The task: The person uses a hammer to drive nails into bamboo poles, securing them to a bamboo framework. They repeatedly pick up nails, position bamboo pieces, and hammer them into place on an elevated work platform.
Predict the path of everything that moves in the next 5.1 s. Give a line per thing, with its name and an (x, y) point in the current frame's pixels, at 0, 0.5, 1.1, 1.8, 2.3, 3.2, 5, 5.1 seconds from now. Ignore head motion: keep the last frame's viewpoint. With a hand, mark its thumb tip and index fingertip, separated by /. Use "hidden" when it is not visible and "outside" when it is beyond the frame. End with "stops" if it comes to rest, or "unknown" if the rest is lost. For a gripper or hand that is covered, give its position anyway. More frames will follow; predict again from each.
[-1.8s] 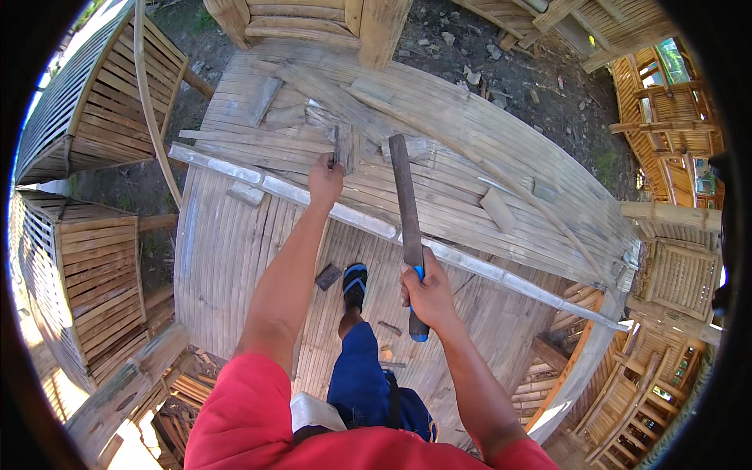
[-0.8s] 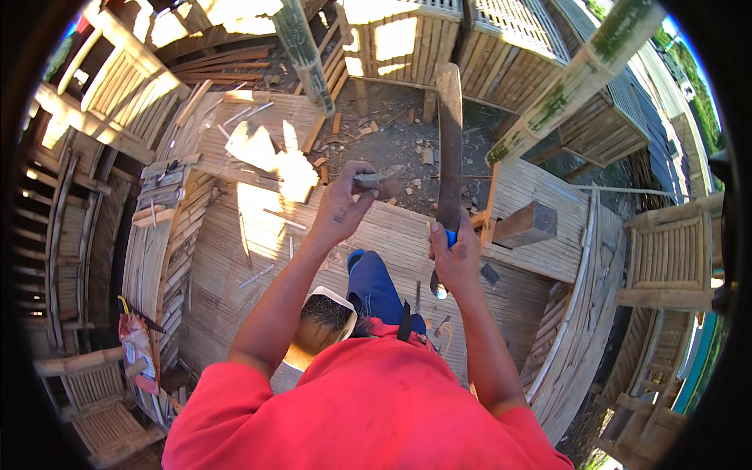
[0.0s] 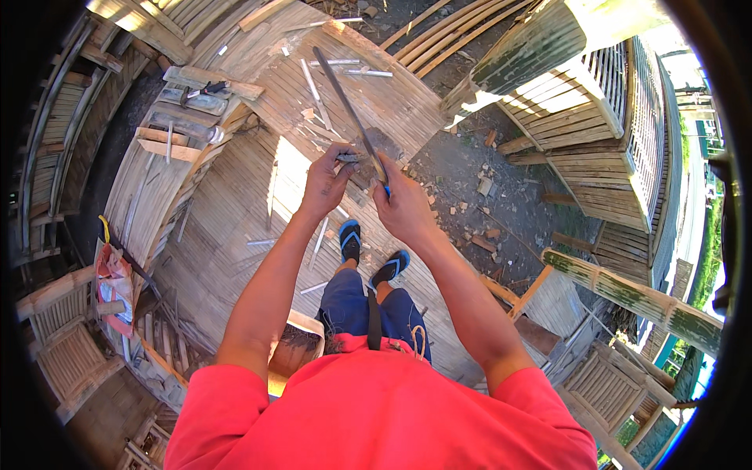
machete with blue handle: (356, 123) (349, 116) (378, 145) (394, 137) (432, 146) (373, 116) (381, 163) (377, 159)
short bamboo piece: (350, 157) (350, 156) (349, 157) (356, 119) (359, 103) (375, 161) (362, 165) (361, 164)
left hand: (356, 165)/(352, 151) (356, 164)/(351, 151) (347, 168)/(335, 154) (340, 122)/(345, 103) (380, 124)/(388, 120) (375, 170)/(377, 143) (372, 169)/(352, 151) (371, 170)/(354, 153)
right hand: (377, 186)/(381, 156) (383, 183)/(387, 164) (389, 177)/(396, 164) (409, 185)/(410, 178) (429, 172)/(429, 171) (403, 173)/(398, 147) (385, 188)/(393, 175) (385, 189)/(394, 176)

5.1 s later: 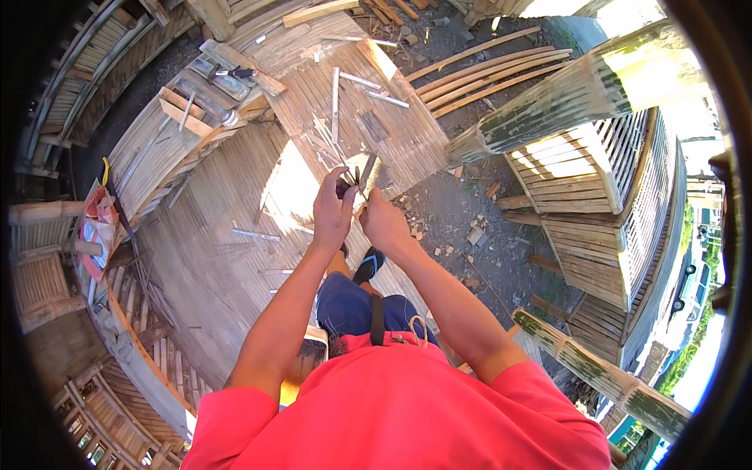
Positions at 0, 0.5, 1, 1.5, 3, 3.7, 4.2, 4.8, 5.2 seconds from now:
machete with blue handle: (367, 179) (370, 162) (368, 159) (361, 159) (364, 154) (362, 159) (350, 161) (354, 167) (346, 163)
short bamboo piece: (349, 179) (358, 173) (365, 201) (366, 200) (362, 195) (359, 191) (346, 168) stops
left hand: (357, 187)/(345, 166) (364, 193)/(357, 180) (365, 208)/(363, 211) (367, 210)/(364, 214) (366, 208)/(360, 212) (353, 202)/(350, 194) (340, 186)/(345, 181) stops
right hand: (366, 208)/(378, 198) (376, 213)/(383, 195) (374, 210)/(381, 190) (372, 211)/(378, 199) (382, 205)/(390, 198) (385, 206)/(391, 201) (383, 198)/(392, 193) (389, 203)/(397, 197) (382, 200)/(391, 194)

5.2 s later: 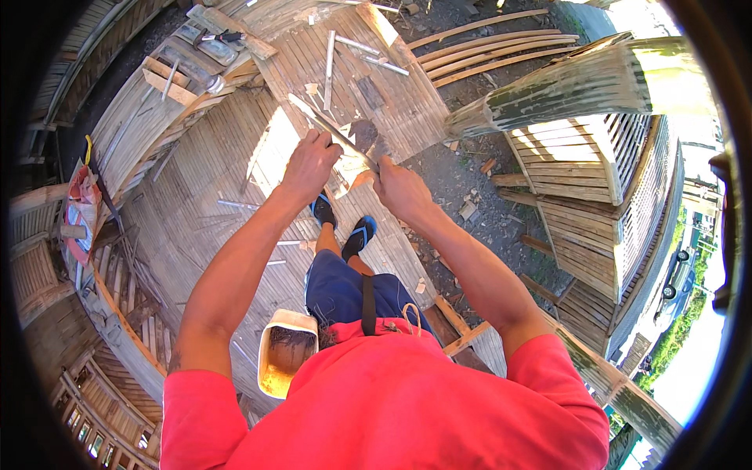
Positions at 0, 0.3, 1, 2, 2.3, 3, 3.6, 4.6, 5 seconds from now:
machete with blue handle: (338, 136) (342, 136) (347, 133) (357, 124) (361, 131) (349, 149) (344, 156) (280, 52) (275, 38)
short bamboo piece: (335, 143) (339, 137) (338, 143) (354, 154) (346, 157) (353, 179) (349, 179) (191, 109) (165, 91)
left hand: (333, 160)/(334, 156) (338, 159)/(340, 154) (331, 163)/(336, 159) (340, 160)/(343, 153) (341, 169)/(337, 159) (343, 184)/(348, 194) (347, 181)/(349, 192) (185, 118)/(188, 115) (159, 94)/(159, 93)
right hand: (377, 178)/(388, 172) (383, 178)/(392, 172) (381, 182)/(391, 176) (380, 177)/(390, 170) (378, 181)/(388, 175) (378, 204)/(382, 189) (377, 201)/(382, 191) (290, 91)/(297, 72) (245, 49)/(247, 38)

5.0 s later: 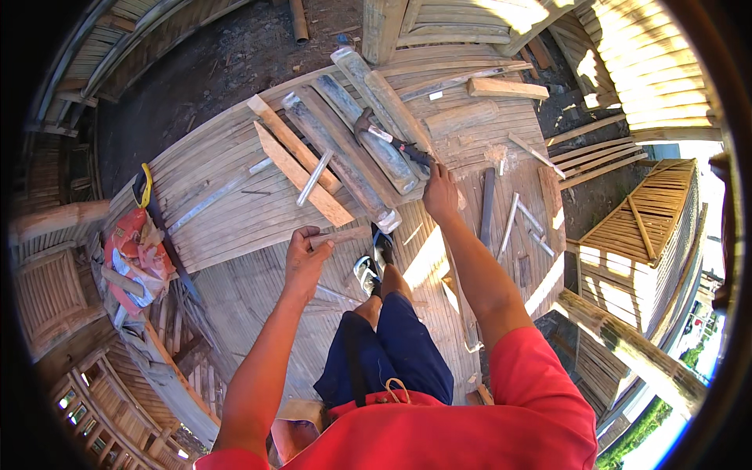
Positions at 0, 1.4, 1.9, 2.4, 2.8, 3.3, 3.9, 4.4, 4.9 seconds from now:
short bamboo piece: (340, 236) (92, 209) hidden hidden hidden hidden hidden hidden hidden
claw hammer: (392, 141) (112, 186) hidden hidden hidden hidden hidden hidden hidden
left hand: (331, 241)/(324, 230) (173, 284)/(176, 274) (61, 164)/(62, 160) unknown
right hand: (431, 182)/(433, 163) (98, 225)/(104, 215) unknown

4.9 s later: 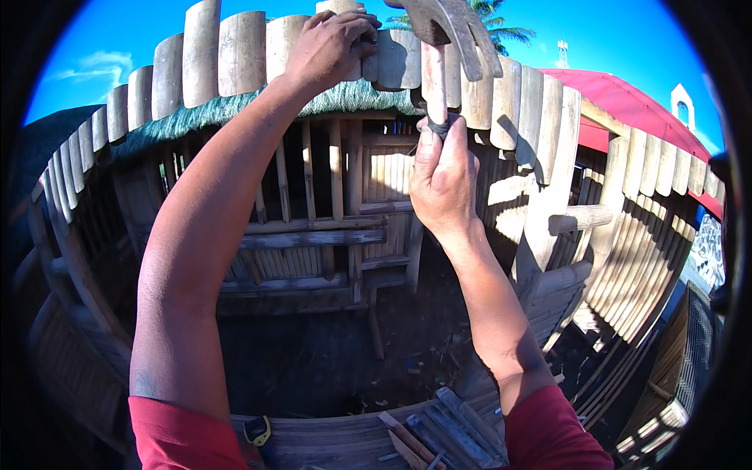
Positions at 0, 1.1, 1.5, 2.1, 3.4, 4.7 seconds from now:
claw hammer: (436, 85) (396, 86) (436, 68) (413, 117) outside (168, 454)
left hand: (367, 43)/(370, 27) (381, 79)/(378, 6) (366, 74)/(363, 7) (355, 135)/(322, 70) outside (165, 469)/outside
right hand: (418, 120)/(431, 115) (394, 125)/(410, 125) (416, 111)/(425, 109) (406, 162)/(418, 165) outside (165, 458)/(171, 453)

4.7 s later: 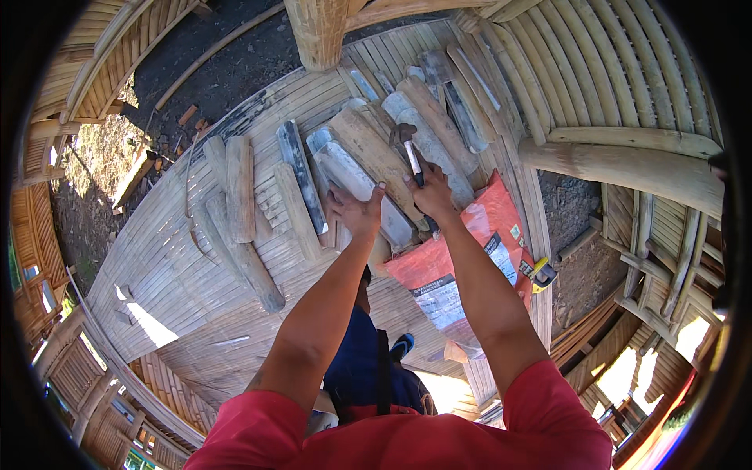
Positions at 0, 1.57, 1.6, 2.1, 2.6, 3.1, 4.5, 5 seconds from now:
claw hammer: (416, 170) (482, 438) (480, 444) (478, 447) (485, 419) (497, 440) outside outside
wide bamboo slat with whitish inside: (360, 188) (492, 452) (491, 458) (501, 463) (519, 434) (532, 450) outside outside
wide tan bamboo slat: (376, 161) (501, 452) (500, 458) (497, 458) (507, 423) (525, 435) stops
left hand: (380, 190)/(327, 188) (489, 421)/(483, 405) (488, 429)/(483, 413) (497, 443)/(494, 431) (494, 417)/(513, 406) (521, 427)/(520, 425) (501, 440)/(500, 435) outside
right hand: (406, 175)/(419, 170) (486, 440)/(490, 424) (484, 446)/(488, 431) (485, 448)/(483, 440) (491, 417)/(486, 414) (501, 438)/(498, 434) outside/(562, 469) outside

